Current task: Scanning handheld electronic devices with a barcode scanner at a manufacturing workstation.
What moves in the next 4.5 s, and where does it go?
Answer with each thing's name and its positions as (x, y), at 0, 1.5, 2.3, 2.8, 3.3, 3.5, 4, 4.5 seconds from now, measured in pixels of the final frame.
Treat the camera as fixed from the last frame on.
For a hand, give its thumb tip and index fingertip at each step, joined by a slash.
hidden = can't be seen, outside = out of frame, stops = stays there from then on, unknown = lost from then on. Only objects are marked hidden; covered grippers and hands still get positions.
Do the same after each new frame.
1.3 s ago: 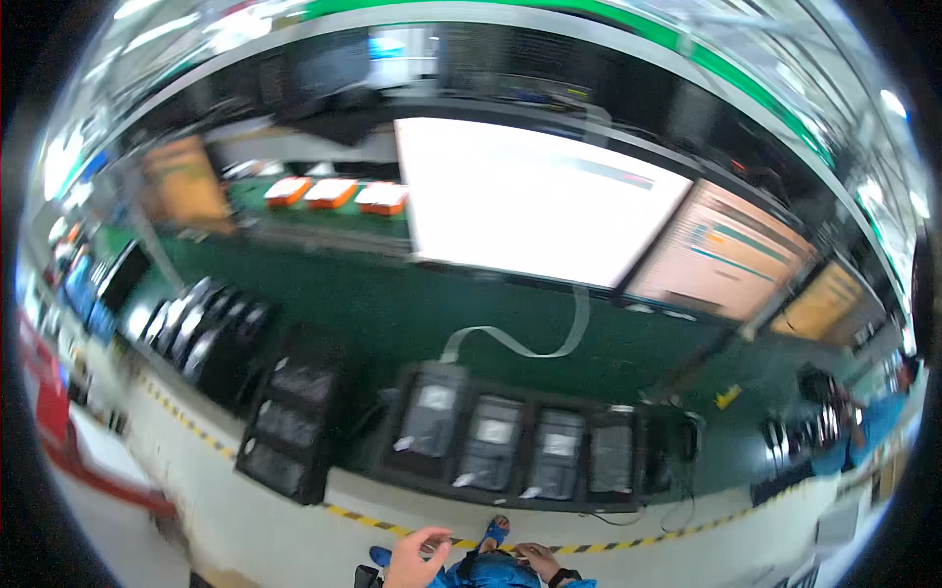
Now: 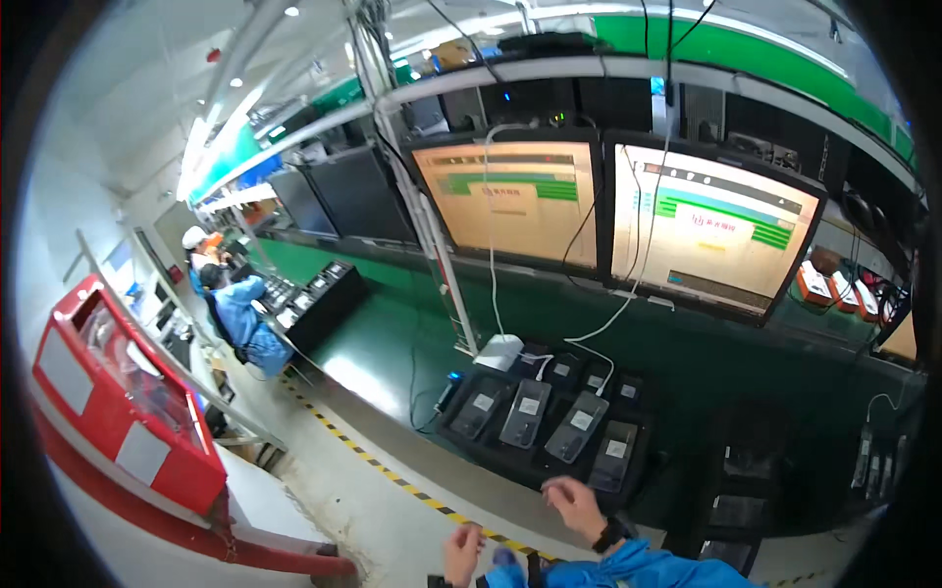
black foam tray of phones: (577, 373) (577, 373) (576, 389) hidden hidden hidden (616, 317) (616, 317)
black barcode scanner: hidden hidden hidden hidden (686, 497) (680, 471) (646, 486) (665, 473)
white USB cable: (490, 250) (490, 250) (490, 250) (515, 224) (497, 241) (503, 263) (516, 287) (518, 278)
white USB cable: (630, 298) (630, 298) (630, 298) (691, 357) (730, 399) (658, 325) (662, 313) (722, 348)
left hand: (482, 533)/(484, 532) (470, 408)/(460, 404) (511, 407)/(498, 396) (523, 356)/(517, 358) (534, 420)/(537, 432) (543, 427)/(545, 438) (606, 461)/(604, 465) (630, 468)/(614, 458)
right hand: (552, 493)/(549, 488) (642, 477)/(652, 482) (649, 432)/(655, 432) (688, 413)/(692, 416) (669, 500)/(682, 499) (669, 470)/(678, 469) (635, 492)/(646, 489) (679, 460)/(675, 467)

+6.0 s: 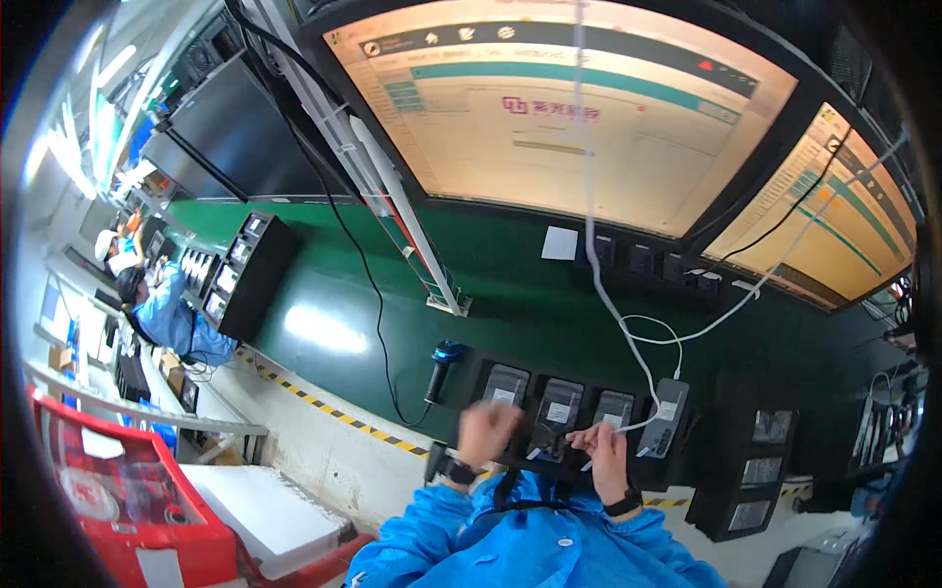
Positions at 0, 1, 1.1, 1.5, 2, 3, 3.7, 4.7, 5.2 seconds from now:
blue and black barcode scanner: (442, 367) (466, 411) (461, 406) (450, 361) (450, 361) (450, 361) hidden hidden hidden
gray phone with label: (503, 394) (503, 394) (503, 394) (500, 418) (494, 417) (499, 404) stops
white USB cable: (599, 287) (559, 268) (561, 269) (587, 256) (540, 240) (437, 222) (437, 222) hidden hidden
left hand: (514, 411)/(510, 414) (465, 428)/(460, 422) (461, 422)/(455, 415) (480, 394)/(478, 377) (503, 419)/(504, 403) (569, 463)/(579, 450) (665, 566)/(665, 571) (747, 524)/(749, 528) (810, 499)/(811, 496)
right hand: (608, 422)/(588, 441) (521, 386)/(524, 394) (517, 388)/(525, 396) (543, 397)/(535, 403) (514, 404)/(515, 400) (588, 579)/(585, 578) outside (730, 537)/(725, 536) (788, 516)/(784, 515)

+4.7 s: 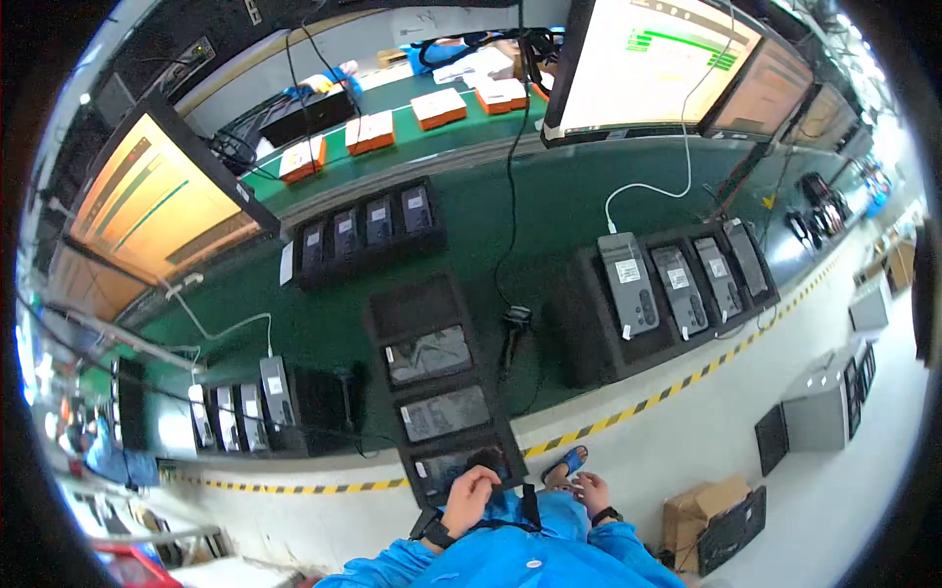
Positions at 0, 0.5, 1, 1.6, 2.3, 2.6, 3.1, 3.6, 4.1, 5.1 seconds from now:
black barcode scanner: (514, 332) (514, 332) (514, 332) (514, 332) (514, 332) (514, 332) (498, 329) (516, 317) (672, 316) (497, 324)
gray phone with label: (629, 284) (629, 284) (618, 283) (620, 275) (704, 285) (633, 295) stops
white USB cable: (687, 184) (687, 184) (687, 184) (687, 184) (657, 143) (670, 135) (696, 138) (663, 150) (662, 134) (656, 139)
left hand: (491, 481)/(501, 484) (600, 424)/(600, 419) (624, 324)/(614, 307) (598, 276)/(578, 259) (698, 297)/(692, 271) (623, 291)/(601, 273) (503, 348)/(482, 338) (538, 330)/(528, 329) (687, 339)/(666, 341) (494, 329)/(479, 323)
right hand: (583, 476)/(579, 475) (671, 420)/(667, 418) (772, 325)/(771, 321) (727, 249)/(718, 241) (703, 252)/(685, 258) (720, 222)/(710, 245) (709, 262)/(706, 267) (686, 285)/(686, 281) (718, 257)/(695, 273) (662, 281)/(670, 268)

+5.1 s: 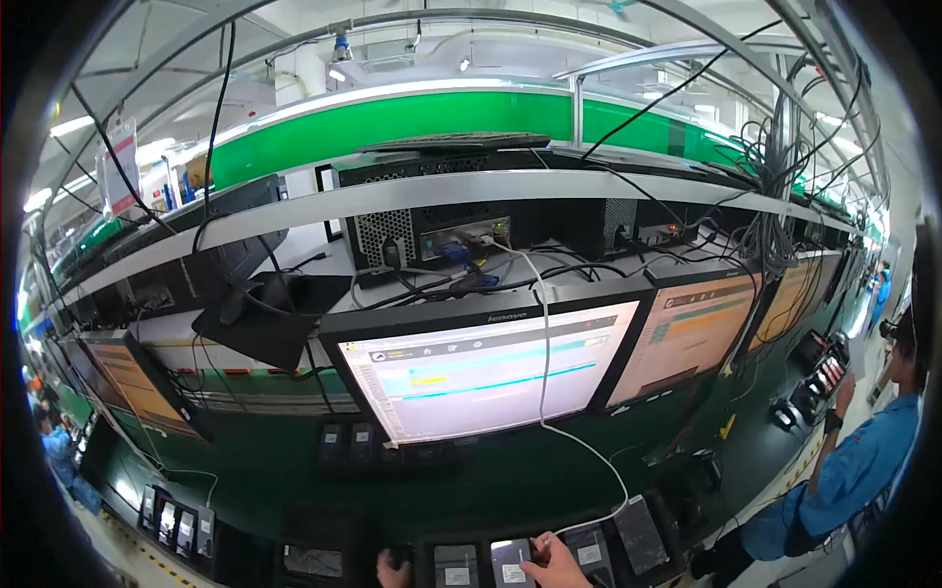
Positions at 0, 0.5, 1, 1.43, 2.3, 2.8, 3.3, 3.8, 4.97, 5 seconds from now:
black barcode scanner: hidden hidden hidden hidden hidden hidden (657, 532) (676, 523) (617, 567) (618, 567)
gray phone with label: (512, 564) outside outside outside (508, 556) stops
white USB cable: (543, 420) (511, 432) (523, 438) (510, 431) (560, 414) stops
left hand: (398, 560)/(387, 551) outside/(535, 579) outside outside/(520, 587) (525, 580)/(519, 556) (519, 578)/(513, 559) (521, 574)/(512, 558) (531, 575)/(522, 557) stops
right hand: (517, 565)/(531, 552) (554, 557)/(542, 559) (536, 586)/(534, 579) (535, 583)/(535, 575) (618, 483)/(622, 490) (666, 471)/(664, 488) (618, 539)/(626, 533) (681, 533)/(678, 515) (626, 580)/(627, 567) (626, 580)/(627, 567)

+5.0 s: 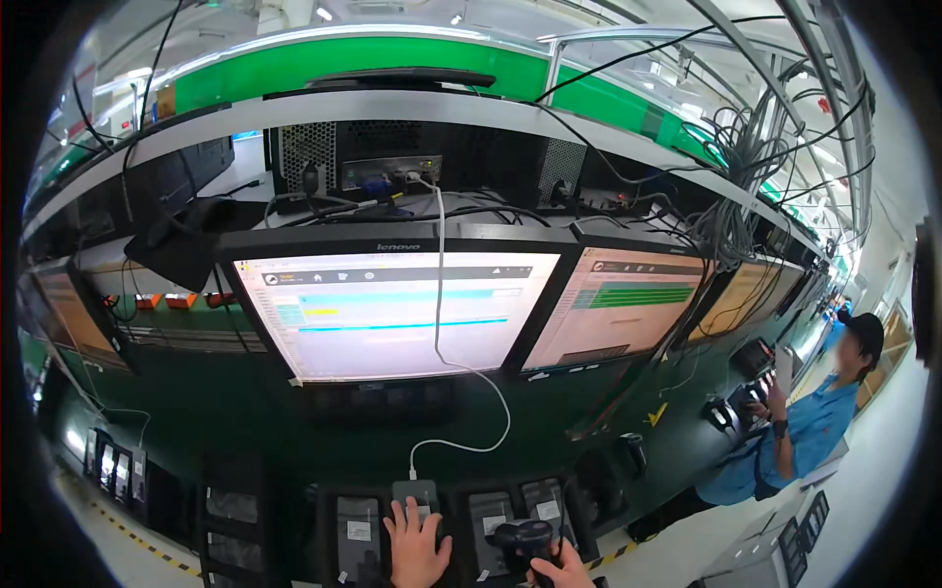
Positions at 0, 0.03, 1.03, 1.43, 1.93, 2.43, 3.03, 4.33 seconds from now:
black barcode scanner: (527, 545) (528, 545) (536, 547) (540, 544) (578, 499) hidden hidden hidden
gray phone with label: (493, 529) (493, 529) (493, 529) (493, 529) (493, 529) (498, 529) (514, 532) (460, 557)
black USB cable: hidden hidden hidden hidden hidden (599, 453) (558, 463) hidden
left hand: (446, 538)/(434, 514) (445, 537)/(433, 513) (450, 542)/(442, 517) (449, 540)/(440, 517) (495, 549)/(478, 529) (498, 525)/(474, 507) (512, 537)/(512, 519) outside
right hand: (535, 561)/(538, 547) (535, 561)/(538, 547) (540, 564)/(553, 552) (548, 558)/(553, 544) (568, 509)/(576, 505) (605, 462)/(597, 472) (528, 510)/(525, 504) outside

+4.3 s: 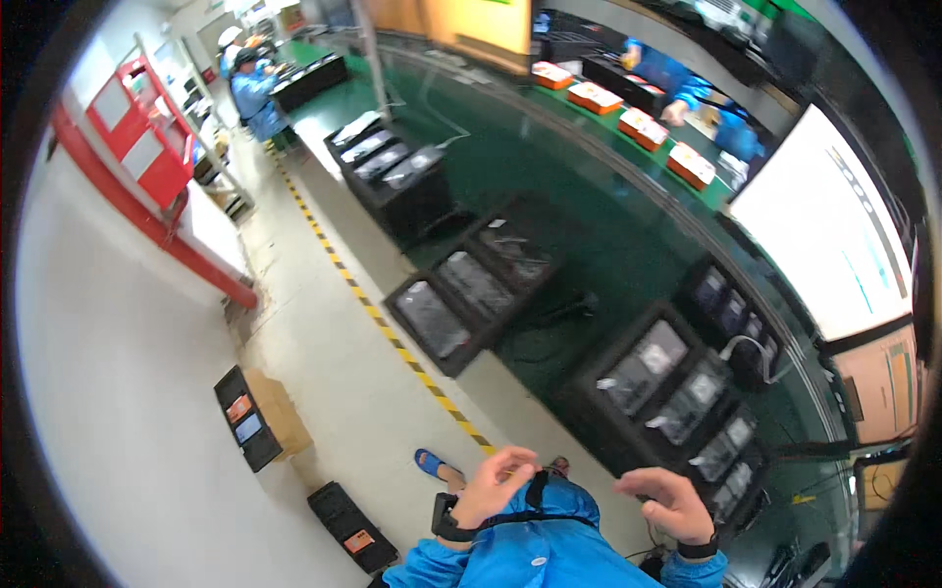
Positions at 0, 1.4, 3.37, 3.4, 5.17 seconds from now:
gray phone with label: (414, 166) (414, 166) (444, 200) (445, 197) (421, 204)
white USB cable: hidden (470, 94) (492, 120) (491, 118) (474, 105)
left hand: (526, 467)/(529, 456) (293, 232)/(301, 235) (291, 77)/(305, 73) (291, 75)/(304, 71) (247, 61)/(243, 50)
right hand: (641, 501)/(631, 471) (346, 209)/(346, 213) (495, 169)/(496, 185) (492, 171)/(493, 187) (448, 194)/(449, 199)

